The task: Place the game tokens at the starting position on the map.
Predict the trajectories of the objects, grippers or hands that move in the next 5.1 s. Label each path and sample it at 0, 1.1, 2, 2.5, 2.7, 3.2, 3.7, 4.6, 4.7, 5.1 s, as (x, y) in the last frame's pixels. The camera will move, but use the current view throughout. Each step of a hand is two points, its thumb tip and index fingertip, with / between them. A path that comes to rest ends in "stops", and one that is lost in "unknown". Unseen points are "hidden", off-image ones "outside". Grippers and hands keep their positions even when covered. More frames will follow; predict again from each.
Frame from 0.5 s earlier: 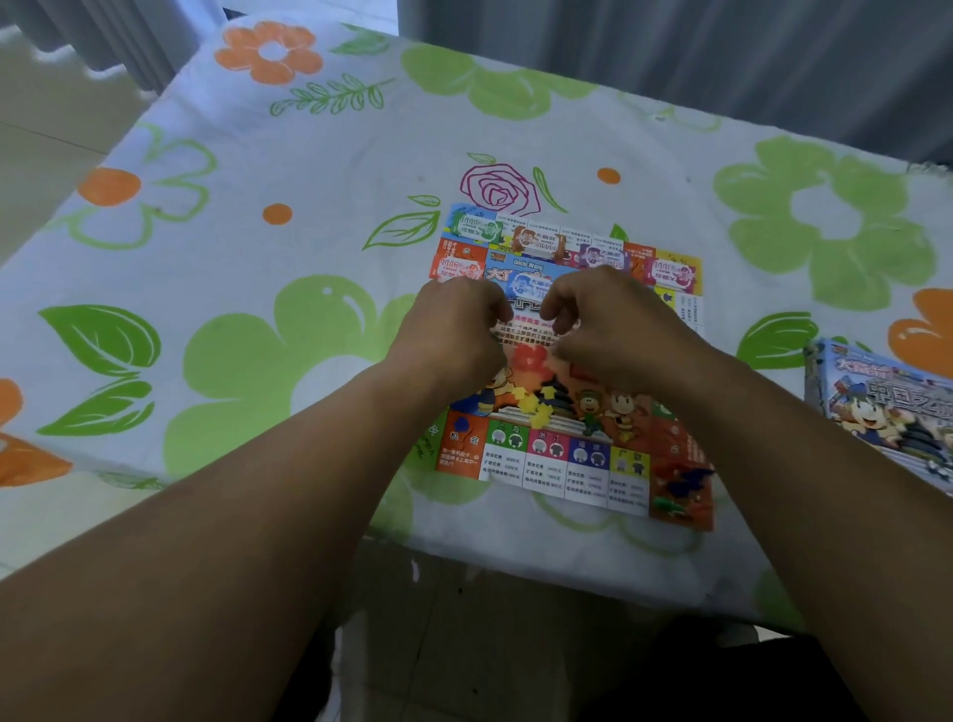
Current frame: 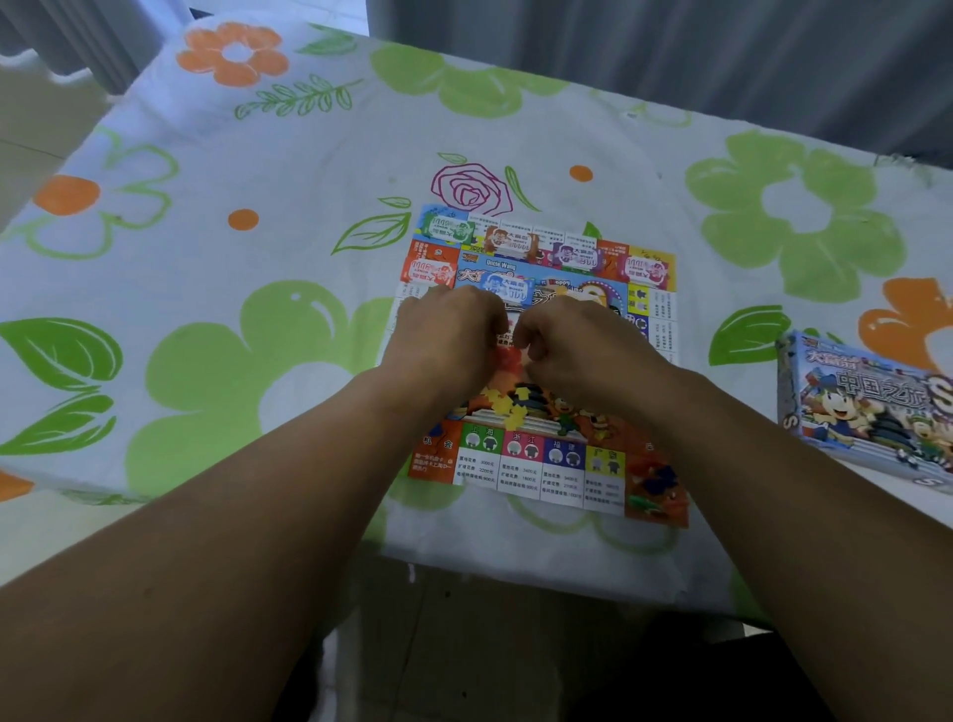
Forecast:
left hand: (489, 337)/(504, 322) (489, 393)/(509, 366) (501, 390)/(516, 369) (503, 390)/(519, 368) (471, 370)/(500, 342) (404, 411)/(427, 381) (426, 395)/(441, 370) (429, 393)/(450, 368) stops
right hand: (529, 358)/(515, 340) (520, 422)/(525, 383) (502, 410)/(511, 391) (515, 401)/(517, 390) (528, 403)/(520, 384) (430, 438)/(440, 390) (440, 402)/(439, 382) (463, 390)/(457, 390) (462, 388)/(456, 389) (458, 397)/(456, 393)

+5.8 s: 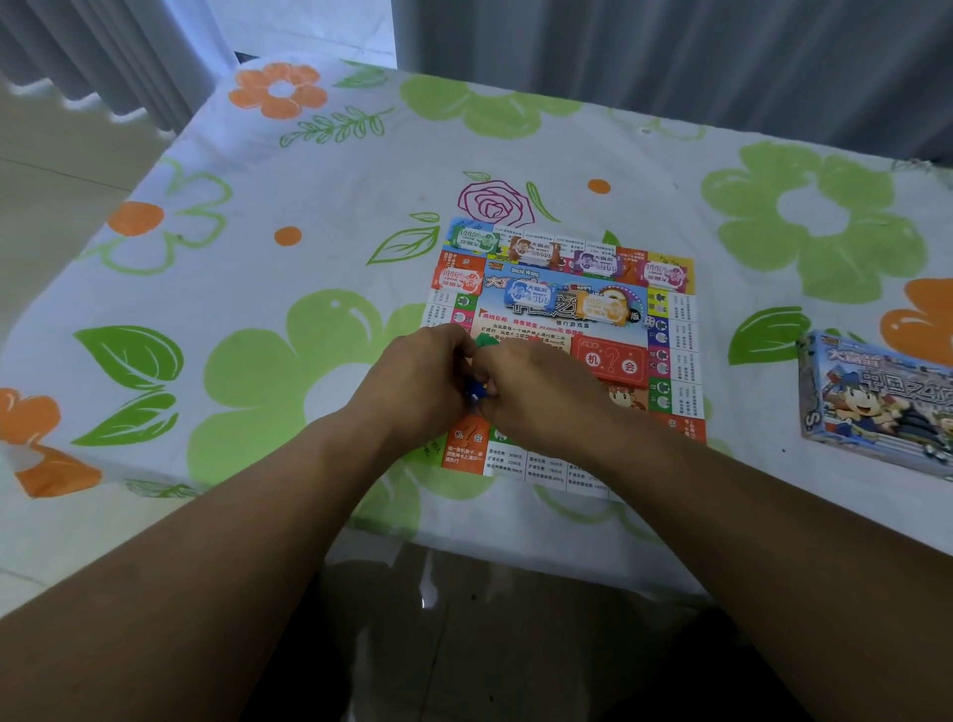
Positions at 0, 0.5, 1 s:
left hand: (459, 395)/(474, 363) (457, 393)/(476, 364) (425, 375)/(456, 349)
right hand: (483, 391)/(481, 385) (485, 393)/(482, 384) (510, 381)/(487, 366)

